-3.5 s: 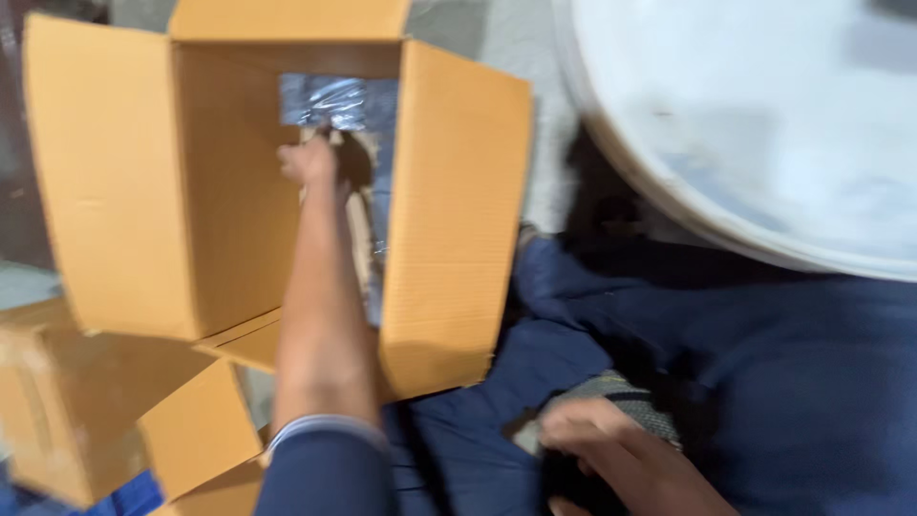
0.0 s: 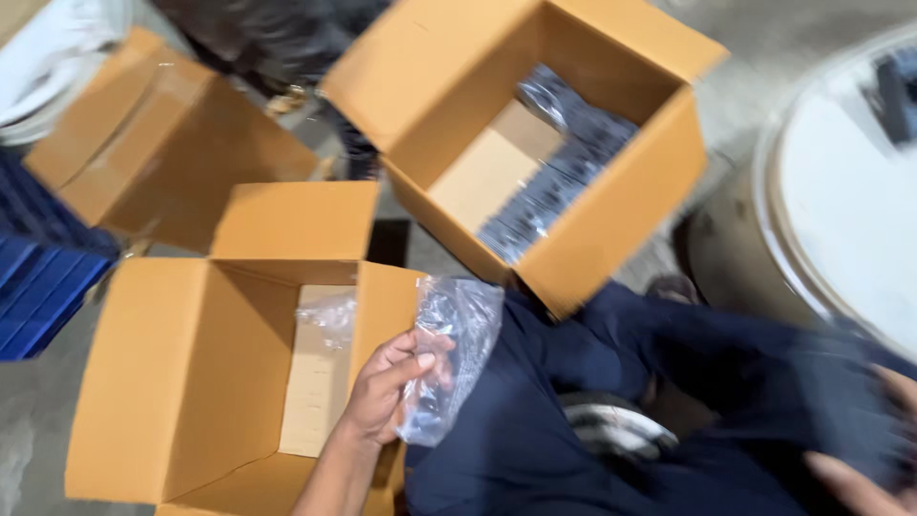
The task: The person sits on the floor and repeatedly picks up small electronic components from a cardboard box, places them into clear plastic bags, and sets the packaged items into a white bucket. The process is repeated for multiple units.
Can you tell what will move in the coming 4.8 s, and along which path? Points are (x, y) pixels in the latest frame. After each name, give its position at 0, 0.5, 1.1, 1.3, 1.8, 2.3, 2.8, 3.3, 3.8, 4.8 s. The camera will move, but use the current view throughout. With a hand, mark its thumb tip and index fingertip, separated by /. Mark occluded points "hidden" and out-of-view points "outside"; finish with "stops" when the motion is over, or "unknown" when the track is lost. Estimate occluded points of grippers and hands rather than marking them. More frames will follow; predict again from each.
grey plastic breaker housing: hidden (495, 413) (497, 382) (488, 394) (493, 379) (499, 385) (529, 386) (526, 387) (526, 390) (518, 390)
clear plastic bag: (450, 355) (443, 439) (439, 420) (432, 462) (429, 440) (419, 402) (392, 364) (402, 361) (407, 363) (437, 369)
left hand: (430, 359)/(449, 348) (449, 374)/(456, 380) (421, 392)/(418, 397) (427, 398)/(426, 402) (421, 470)/(413, 417) (427, 403)/(430, 368) (373, 368)/(392, 346) (379, 364)/(411, 338) (387, 364)/(412, 332) (419, 365)/(449, 335)

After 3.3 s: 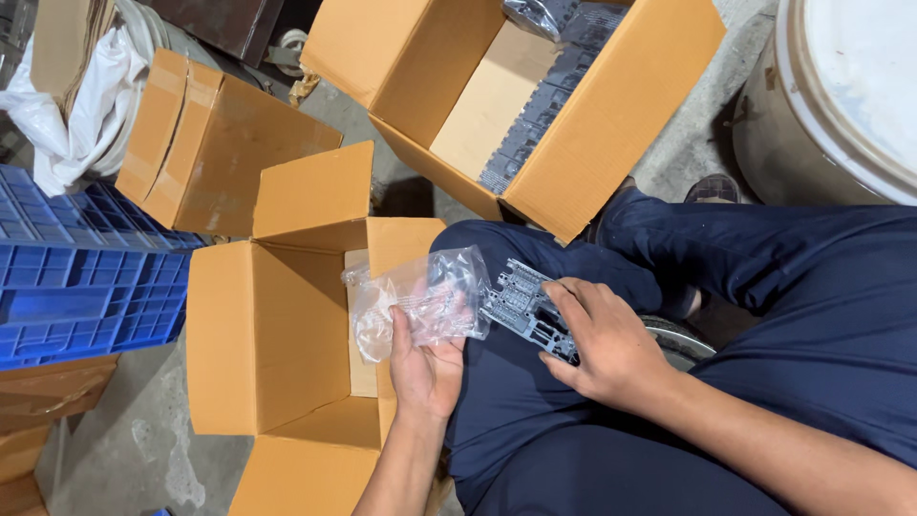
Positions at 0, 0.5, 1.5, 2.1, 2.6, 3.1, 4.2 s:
grey plastic breaker housing: (532, 310) (529, 312) (521, 313) (496, 307) (524, 306) (597, 298) (582, 283)
clear plastic bag: (418, 301) (422, 302) (449, 304) (460, 294) (498, 293) (587, 283) (574, 282)
left hand: (394, 306)/(426, 279) (399, 304)/(426, 274) (427, 301)/(459, 272) (475, 312)/(506, 276) (493, 293)/(537, 289) (548, 320)/(578, 305) (537, 241)/(545, 231)
right hand: (547, 358)/(548, 285) (541, 363)/(546, 285) (544, 371)/(544, 277) (530, 380)/(544, 270) (562, 334)/(558, 295) (599, 286)/(617, 294) (604, 295)/(547, 296)

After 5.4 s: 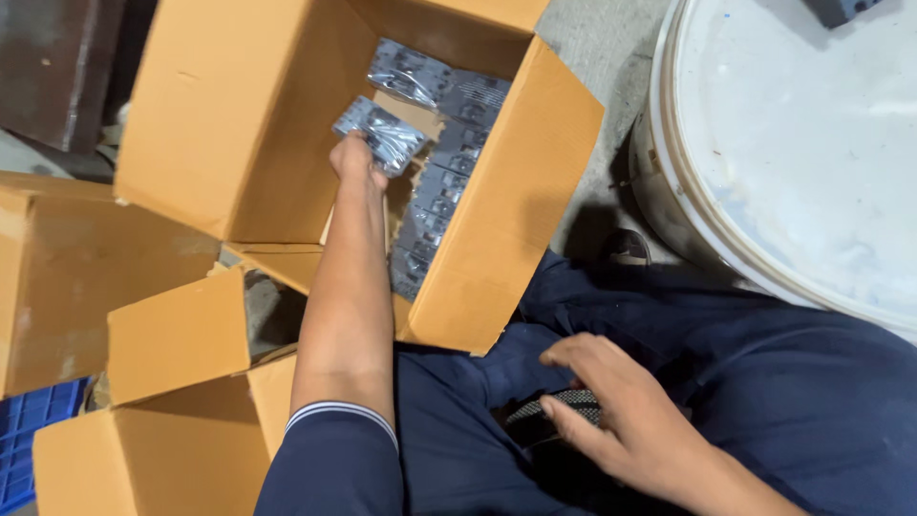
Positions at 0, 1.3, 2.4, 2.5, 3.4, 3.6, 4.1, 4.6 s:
grey plastic breaker housing: hidden outside (757, 206) (758, 211) (699, 269) (607, 355) (440, 405) (436, 426)
clear plastic bag: hidden hidden (330, 345) (338, 336) (294, 403) (384, 407) (423, 449) (451, 482)
left hand: (360, 123)/(366, 118) (477, 249)/(447, 234) (305, 354)/(297, 345) (323, 331)/(305, 326) (359, 441)/(348, 430) (445, 488)/(443, 473) outside (426, 485)/(388, 457)
right hand: (549, 409)/(549, 364) outside (787, 219)/(749, 206) (791, 222)/(749, 202) (735, 292)/(711, 253) (645, 395)/(633, 350) (465, 407)/(448, 379) (462, 445)/(452, 403)

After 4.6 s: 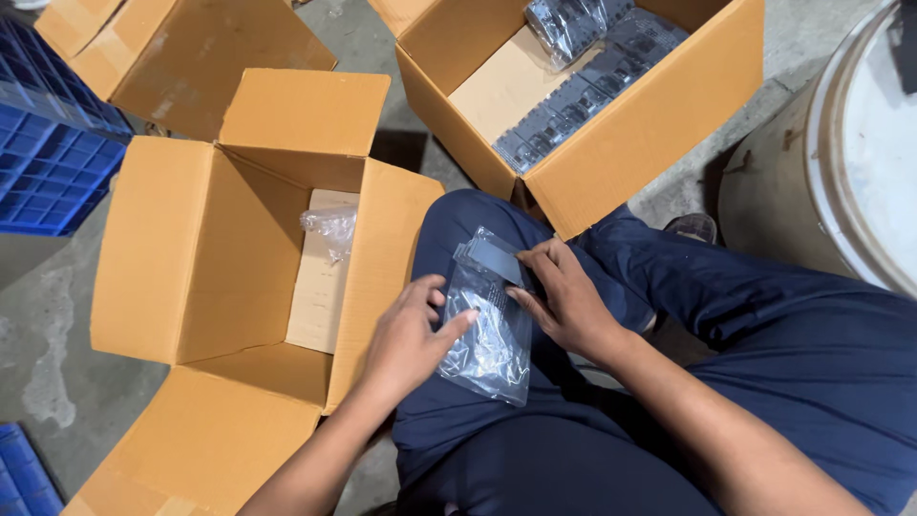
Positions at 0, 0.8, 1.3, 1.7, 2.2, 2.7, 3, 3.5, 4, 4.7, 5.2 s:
grey plastic breaker housing: (496, 272) (500, 293) (503, 298) (535, 291) (511, 355) (512, 335) (520, 311) (500, 305) (499, 308) (504, 305) (507, 315)
clear plastic bag: (487, 322) (491, 313) (496, 322) (430, 266) (432, 262) (434, 264) (431, 263) (438, 267) (439, 273) (461, 268) (477, 264)
left hand: (467, 313)/(440, 282) (447, 304)/(443, 304) (463, 299)/(452, 311) (395, 275)/(398, 285) (395, 277)/(395, 283) (403, 277)/(400, 288) (407, 279)/(403, 293) (434, 295)/(427, 308) (425, 294)/(420, 274) (482, 284)/(505, 272) (492, 288)/(513, 281)
right hand: (511, 296)/(519, 259) (505, 336)/(508, 280) (509, 346)/(505, 288) (535, 349)/(537, 267) (524, 403)/(512, 328) (523, 374)/(532, 300) (523, 350)/(542, 281) (505, 341)/(524, 265) (506, 347)/(519, 286) (501, 354)/(530, 277) (517, 339)/(538, 274)

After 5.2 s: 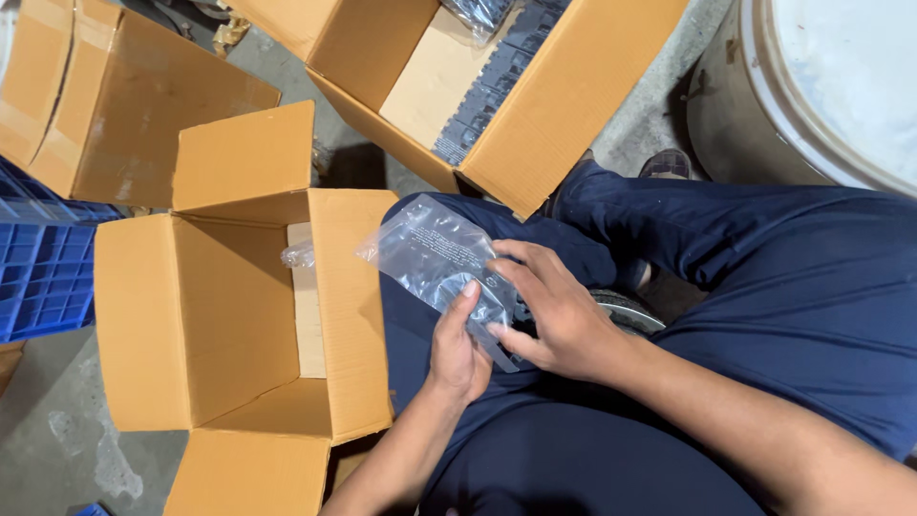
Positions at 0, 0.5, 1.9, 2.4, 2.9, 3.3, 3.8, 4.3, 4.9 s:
grey plastic breaker housing: (484, 308) (493, 312) (531, 313) (544, 297) (577, 268) (621, 192) (467, 11) (419, 53) (434, 39)
clear plastic bag: (441, 265) (458, 271) (525, 310) (541, 294) (578, 273) (626, 188) (470, 21) (421, 58) (436, 45)
left hand: (466, 284)/(489, 270) (460, 275)/(499, 272) (542, 320)/(541, 272) (481, 251)/(498, 225) (538, 246)/(551, 197) (622, 228)/(595, 142) outside (403, 44)/(406, 37) (428, 44)/(428, 48)
right hand: (495, 331)/(496, 262) (521, 293)/(531, 282) (552, 328)/(546, 319) (577, 274)/(506, 297) (577, 286)/(546, 249) (582, 241)/(633, 190) (578, 225)/(586, 182) (561, 236)/(569, 197) (567, 214)/(575, 184)

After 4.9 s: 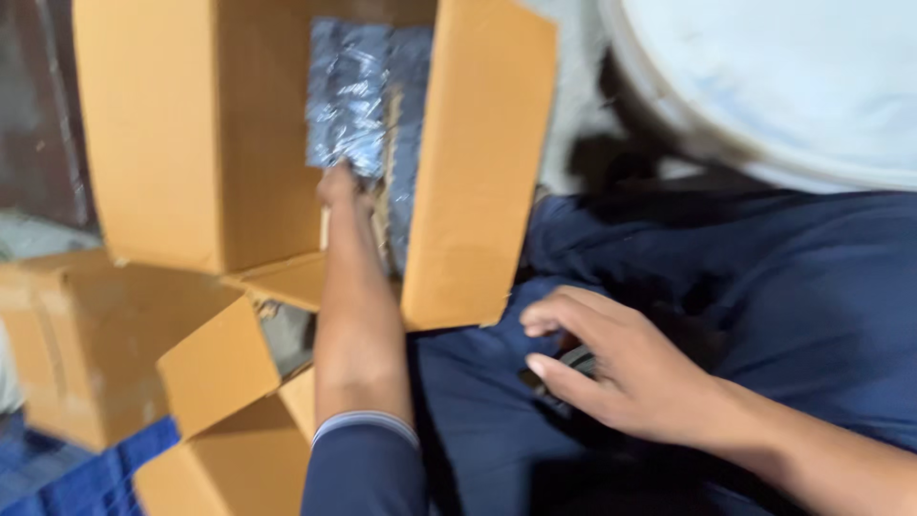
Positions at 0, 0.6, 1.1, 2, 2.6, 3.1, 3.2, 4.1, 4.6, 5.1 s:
grey plastic breaker housing: hidden outside (736, 28) (750, 269) (753, 260) (731, 285) (731, 291) (720, 302) (700, 364) (575, 378)
clear plastic bag: (314, 435) (314, 435) (314, 435) (314, 435) (314, 435) (339, 444) (348, 437) outside hidden outside
left hand: (344, 147)/(347, 150) (470, 214)/(436, 206) (494, 167)/(460, 155) (444, 328)/(420, 313) (427, 346)/(399, 332) (417, 374)/(390, 356) (426, 374)/(401, 353) (292, 438)/(293, 425) (420, 477)/(419, 479) (488, 462)/(487, 448)
right hand: (532, 361)/(526, 320) outside (766, 190)/(799, 16) (749, 289)/(708, 222) (742, 269)/(707, 212) (713, 297)/(685, 233) (713, 303)/(685, 238) (710, 321)/(677, 251) (695, 379)/(657, 297) (592, 434)/(549, 313)

